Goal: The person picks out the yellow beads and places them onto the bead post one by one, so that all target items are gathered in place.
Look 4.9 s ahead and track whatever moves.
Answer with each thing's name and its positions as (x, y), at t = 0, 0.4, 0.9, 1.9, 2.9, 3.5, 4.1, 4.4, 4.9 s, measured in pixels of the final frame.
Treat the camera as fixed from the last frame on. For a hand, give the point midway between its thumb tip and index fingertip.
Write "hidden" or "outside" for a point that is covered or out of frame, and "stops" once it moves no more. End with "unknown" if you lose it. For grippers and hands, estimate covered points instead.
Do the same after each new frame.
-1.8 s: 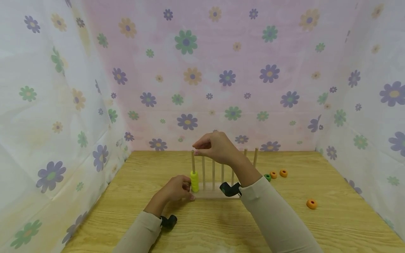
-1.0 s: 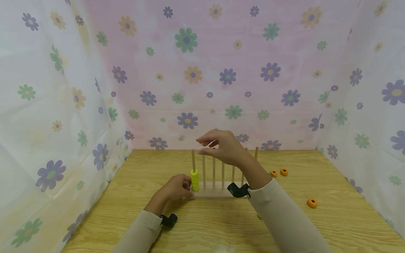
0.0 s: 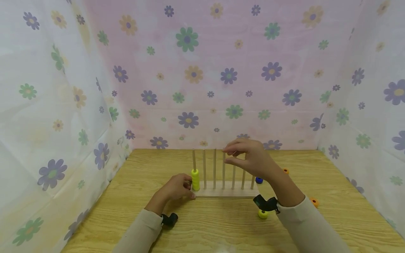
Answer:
yellow bead: hidden hidden (285, 210) (285, 210) (285, 210) (281, 207) (279, 204) (278, 202) (277, 198)
right hand: (227, 158) (239, 165) (249, 176) (281, 196) (290, 210) (287, 208) (284, 205) (283, 205) (281, 201)

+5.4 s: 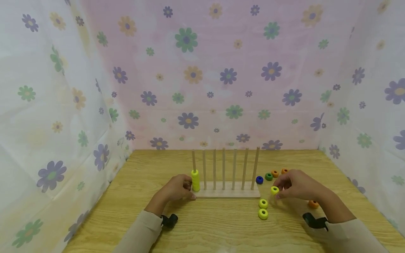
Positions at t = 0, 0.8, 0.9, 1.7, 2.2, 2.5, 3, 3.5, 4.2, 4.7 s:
yellow bead: (275, 190) (267, 182) (265, 180) (256, 170) (250, 163) (246, 160) (240, 156) (232, 153) (221, 151) (214, 151)
right hand: (279, 194) (271, 186) (269, 185) (258, 174) (253, 168) (250, 164) (243, 162) (235, 159) (223, 156) (216, 155)

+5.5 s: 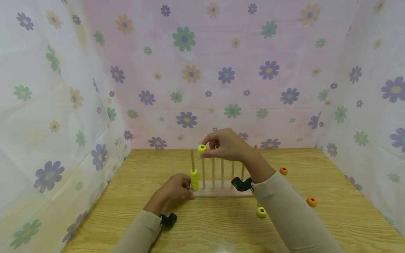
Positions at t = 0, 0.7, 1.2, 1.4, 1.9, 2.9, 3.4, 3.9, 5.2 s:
yellow bead: (202, 148) (193, 146) (192, 146) (192, 146) (192, 146) (191, 151) (193, 168) stops
right hand: (204, 153) (195, 149) (193, 149) (193, 149) (193, 150) (193, 151) (194, 151) (199, 150) (228, 168)

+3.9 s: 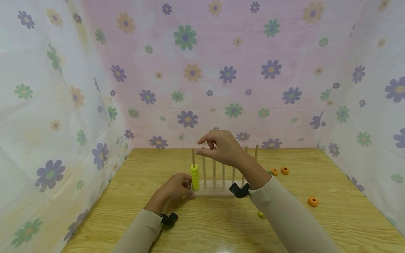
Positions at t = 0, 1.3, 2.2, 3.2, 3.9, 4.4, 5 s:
right hand: (200, 150) (229, 168) (249, 185) (267, 200) (267, 206) (268, 206) (271, 204)

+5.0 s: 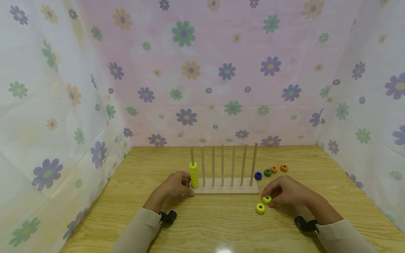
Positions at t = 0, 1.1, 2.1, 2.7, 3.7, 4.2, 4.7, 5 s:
yellow bead: (266, 200) (262, 203) (259, 193) (254, 184) (244, 170) (238, 163) (231, 159) (228, 158)
right hand: (270, 202) (265, 205) (262, 196) (257, 186) (247, 171) (242, 167) (236, 163) (233, 161)

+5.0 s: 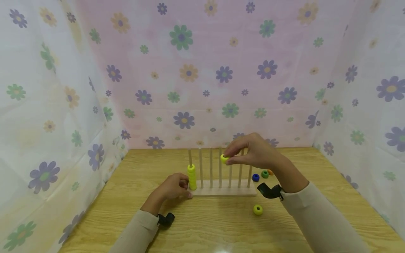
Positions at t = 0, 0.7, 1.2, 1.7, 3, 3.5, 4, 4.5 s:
yellow bead: (225, 159) (217, 153) (210, 148) (200, 146) (188, 146) (188, 147) stops
right hand: (229, 162) (222, 156) (215, 151) (205, 148) (192, 149) stops

